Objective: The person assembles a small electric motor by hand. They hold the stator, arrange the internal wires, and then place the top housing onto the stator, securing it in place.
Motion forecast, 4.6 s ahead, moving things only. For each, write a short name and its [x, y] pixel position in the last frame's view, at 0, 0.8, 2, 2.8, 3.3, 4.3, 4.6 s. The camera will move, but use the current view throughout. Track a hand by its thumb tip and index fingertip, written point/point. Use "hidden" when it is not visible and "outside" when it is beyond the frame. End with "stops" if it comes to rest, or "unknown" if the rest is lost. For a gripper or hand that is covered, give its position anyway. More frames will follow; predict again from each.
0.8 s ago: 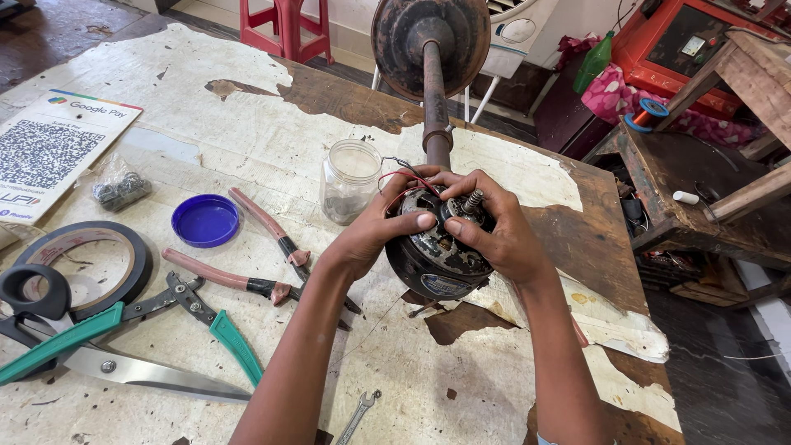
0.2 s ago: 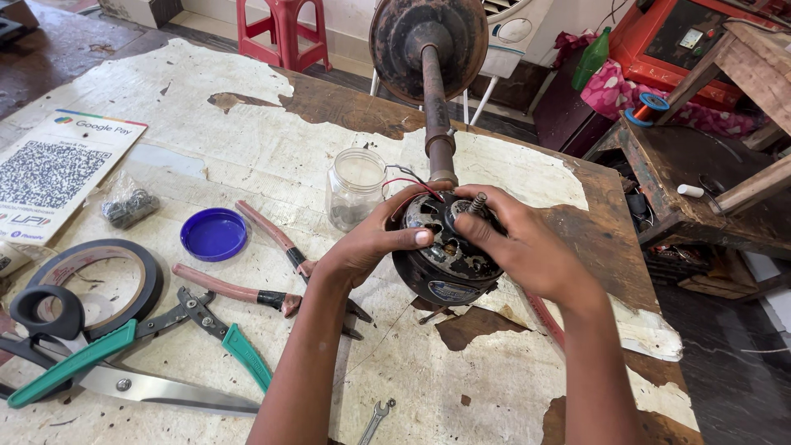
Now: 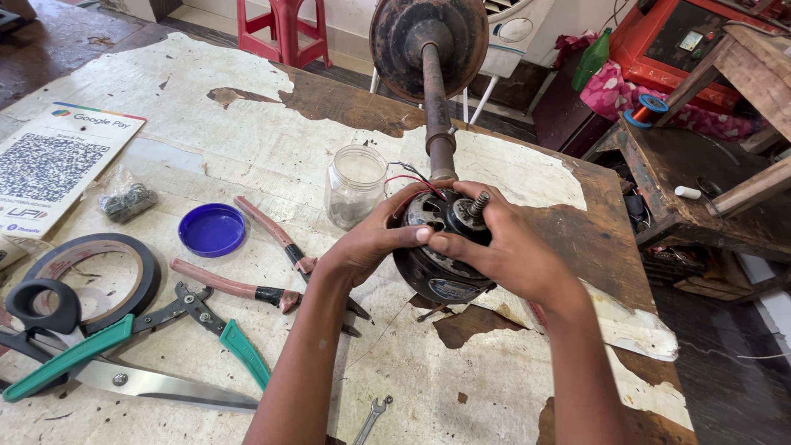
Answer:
left hand: [426, 239]/[439, 188] [422, 254]/[443, 184] [425, 264]/[442, 186] [422, 261]/[444, 186] [420, 260]/[442, 186] [431, 256]/[440, 172] [429, 246]/[440, 170]
right hand: [433, 239]/[452, 193] [443, 229]/[436, 201] [457, 328]/[437, 321] [451, 318]/[445, 314] [455, 317]/[445, 315] [449, 300]/[438, 310] [450, 301]/[441, 298]

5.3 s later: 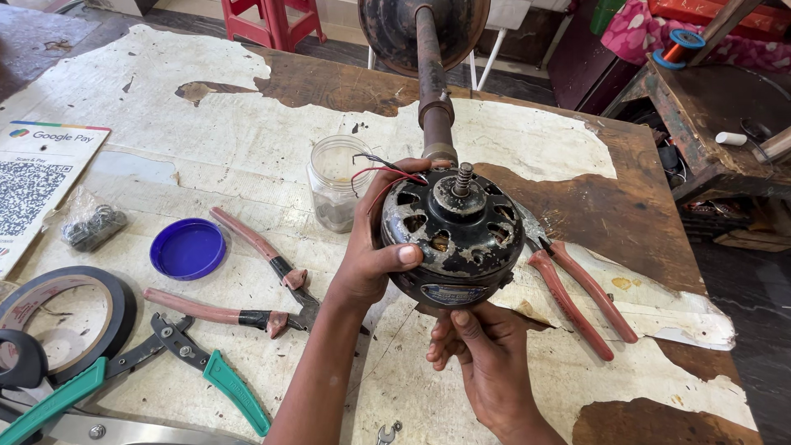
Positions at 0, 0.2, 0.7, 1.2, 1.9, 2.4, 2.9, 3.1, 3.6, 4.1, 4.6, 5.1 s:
left hand: [421, 252]/[425, 165] [419, 248]/[423, 165] [418, 251]/[421, 168] [418, 250]/[421, 170] [416, 248]/[420, 166] [402, 249]/[412, 167] stops

